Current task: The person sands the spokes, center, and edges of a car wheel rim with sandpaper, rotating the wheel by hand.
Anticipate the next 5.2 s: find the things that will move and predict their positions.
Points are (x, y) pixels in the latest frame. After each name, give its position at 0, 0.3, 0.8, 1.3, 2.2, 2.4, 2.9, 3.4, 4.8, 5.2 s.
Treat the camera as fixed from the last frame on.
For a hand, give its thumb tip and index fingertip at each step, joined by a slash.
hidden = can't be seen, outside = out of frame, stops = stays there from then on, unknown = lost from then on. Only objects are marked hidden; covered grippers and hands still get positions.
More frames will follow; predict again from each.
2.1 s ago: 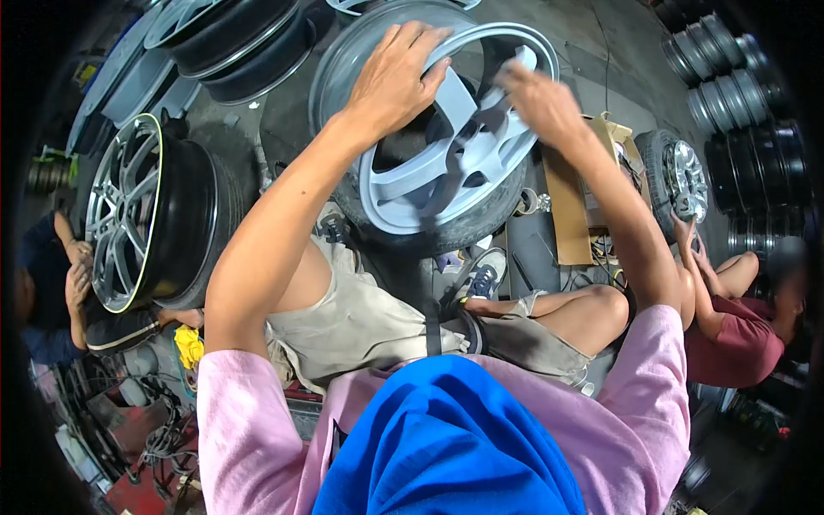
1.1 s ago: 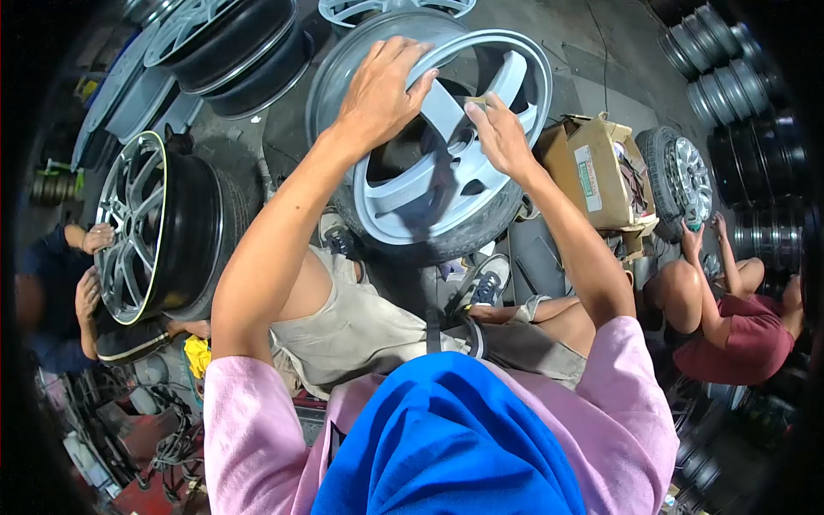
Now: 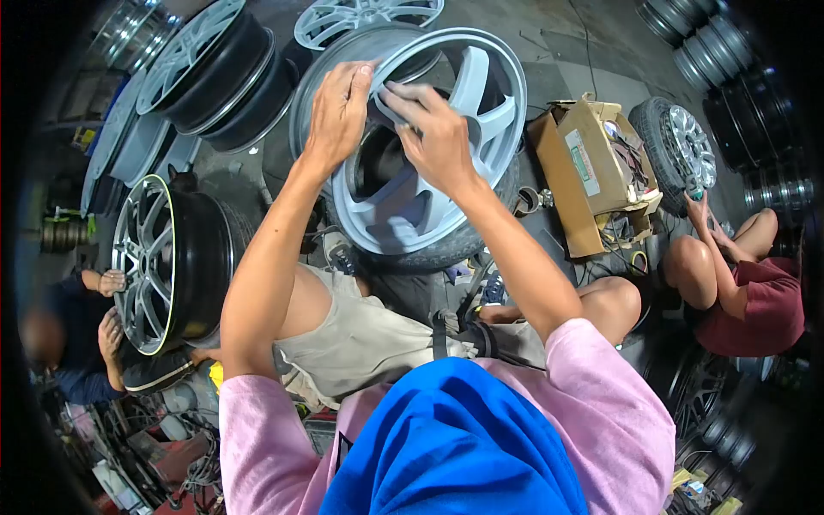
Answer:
light gray six-spoke wheel rim: (417, 135) (416, 138) (410, 141) (416, 139) (415, 135) (412, 133) (412, 135) (411, 142) (426, 170) (420, 168)
piece of sandpaper: (390, 98) (389, 112) (382, 100) (511, 129) (509, 108) (485, 121) (488, 114) (491, 133) (461, 230) (497, 121)
left hand: (367, 68)/(378, 63) (371, 67)/(383, 63) (365, 72)/(379, 67) (406, 115)/(383, 59) (397, 87)/(384, 65) (392, 89)/(379, 68) (395, 87)/(381, 70) (394, 87)/(378, 70) (368, 121)/(345, 118) (354, 142)/(343, 124)
right hand: (399, 127)/(387, 98) (407, 132)/(391, 112) (397, 130)/(385, 113) (511, 140)/(511, 119) (507, 114)/(505, 105) (489, 128)/(486, 115) (490, 106)/(481, 110) (499, 128)/(482, 124) (461, 218)/(450, 218) (496, 131)/(495, 115)

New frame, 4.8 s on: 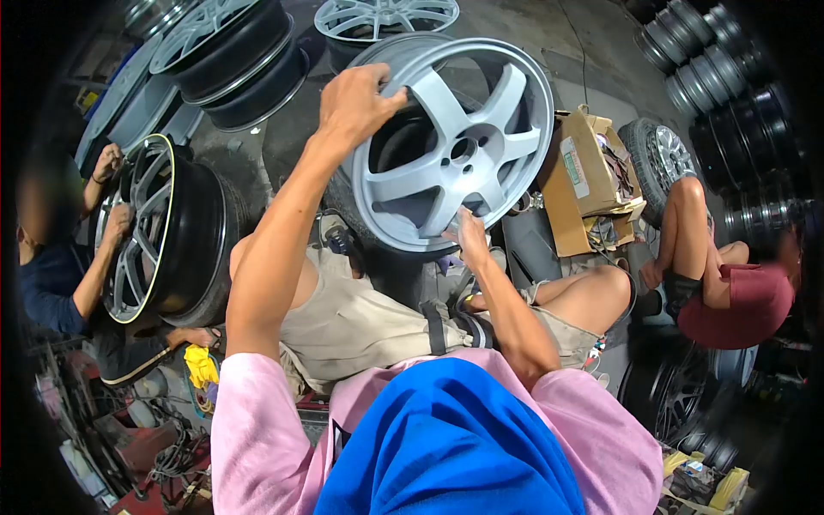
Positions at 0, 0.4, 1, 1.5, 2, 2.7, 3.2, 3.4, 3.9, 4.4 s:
light gray six-spoke wheel rim: (448, 142) (443, 139) (437, 137) (432, 138) (432, 137) (436, 137) (441, 134) (444, 136) (448, 133) (462, 131)
piece of sandpaper: (461, 216) (512, 109) (504, 77) (496, 92) (491, 107) (493, 91) (488, 100) (469, 111) (461, 106) (430, 77)
left hand: (403, 90)/(380, 86) (387, 107)/(378, 91) (391, 115)/(374, 93) (396, 108)/(387, 78) (395, 107)/(380, 78) (412, 102)/(389, 71) (414, 96)/(392, 68) (424, 90)/(400, 66) (421, 64)/(408, 64) (423, 49)/(419, 53)
right hand: (462, 204)/(450, 205) (511, 117)/(510, 105) (507, 95)/(500, 80) (499, 110)/(502, 109) (501, 120)/(488, 105) (507, 109)/(492, 91) (492, 120)/(484, 105) (473, 107)/(463, 117) (457, 116)/(454, 100) (436, 99)/(435, 75)

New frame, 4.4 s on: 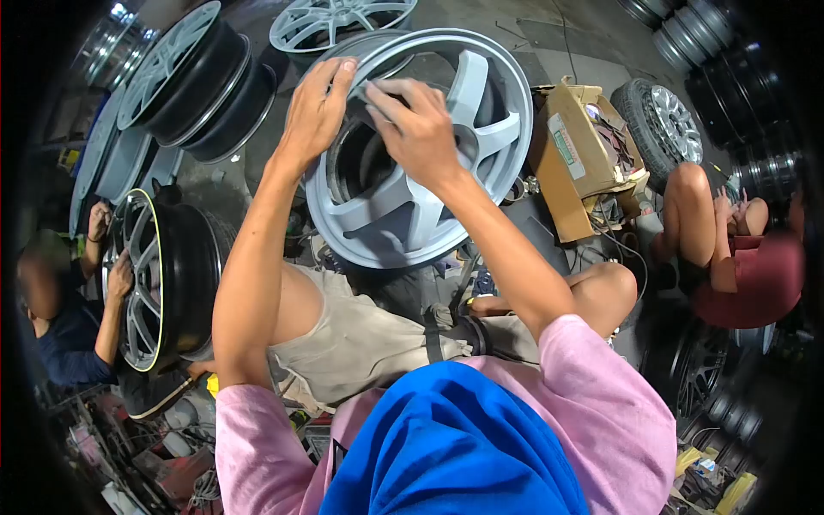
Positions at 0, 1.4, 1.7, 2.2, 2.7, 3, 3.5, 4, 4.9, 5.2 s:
light gray six-spoke wheel rim: (417, 144) (399, 150) (397, 153) (406, 152) (414, 149) (416, 150) (414, 151) (413, 147) (415, 147) (420, 150)
piece of sandpaper: (368, 93) (367, 120) (373, 133) (473, 173) (477, 189) (477, 186) (458, 137) (507, 176) (484, 190) (458, 234)
left hand: (351, 63)/(354, 65) (331, 58)/(350, 65) (329, 62)/(344, 68) (387, 137)/(348, 67) (379, 98)/(336, 70) (380, 126)/(339, 71) (337, 152)/(310, 157) (268, 148)/(279, 167) (294, 162)/(322, 171) (320, 63)/(311, 88)
right hand: (381, 115)/(371, 89) (386, 142)/(365, 128) (391, 154)/(373, 132) (483, 170)/(477, 166) (470, 189)/(473, 189) (468, 190)/(478, 187) (460, 153)/(465, 136) (508, 180)/(509, 185) (485, 186)/(482, 195) (460, 219)/(445, 224)

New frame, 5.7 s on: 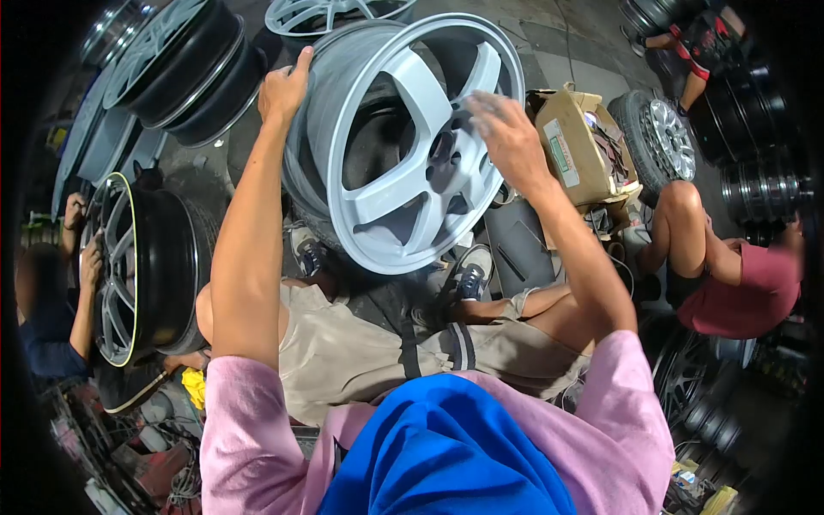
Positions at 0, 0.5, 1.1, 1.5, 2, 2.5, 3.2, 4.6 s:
piece of sandpaper: (471, 108) (474, 62) (464, 89) (458, 92) (460, 100) (453, 100) (381, 187) (405, 163)
right hand: (483, 119)/(478, 96) (482, 84)/(474, 72) (484, 105)/(476, 93) (457, 89)/(454, 95) (460, 115)/(456, 101) (458, 102)/(447, 96) (399, 201)/(381, 187) (417, 182)/(406, 163)

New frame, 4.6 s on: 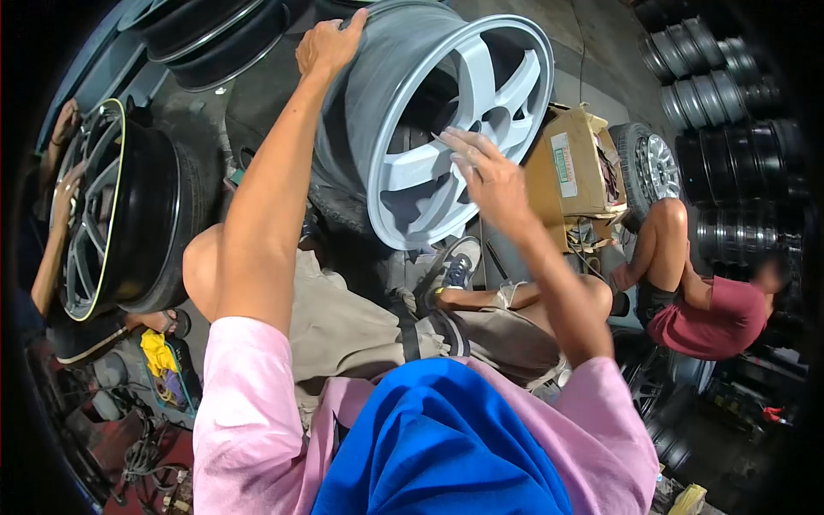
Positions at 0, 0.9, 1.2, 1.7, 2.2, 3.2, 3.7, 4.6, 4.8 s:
piece of sandpaper: (447, 139) (457, 79) (457, 84) (459, 123) (454, 66) (475, 157) (501, 170) (470, 185) (419, 162)
right hand: (455, 160)/(447, 140) (482, 92)/(465, 76) (487, 100)/(481, 93) (481, 139)/(475, 128) (489, 91)/(457, 69) (492, 160)/(470, 162) (497, 168)/(491, 184) (479, 187)/(461, 187) (424, 181)/(422, 156)

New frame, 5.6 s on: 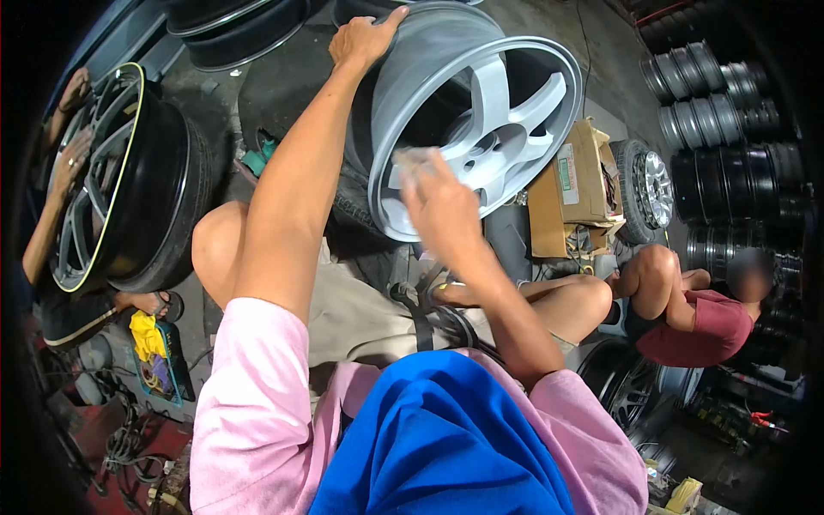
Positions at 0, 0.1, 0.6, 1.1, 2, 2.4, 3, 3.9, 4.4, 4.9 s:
piece of sandpaper: (409, 162) (439, 146) (457, 149) (471, 107) (475, 100) (470, 87) (468, 162) (434, 209) (450, 197) (405, 203)
right hand: (404, 176)/(410, 179) (433, 156)/(436, 153) (463, 168)/(460, 150) (503, 135)/(496, 122) (509, 126)/(490, 107) (507, 121)/(472, 92) (478, 185)/(466, 161) (437, 226)/(437, 220) (464, 221)/(449, 196) (413, 197)/(396, 195)

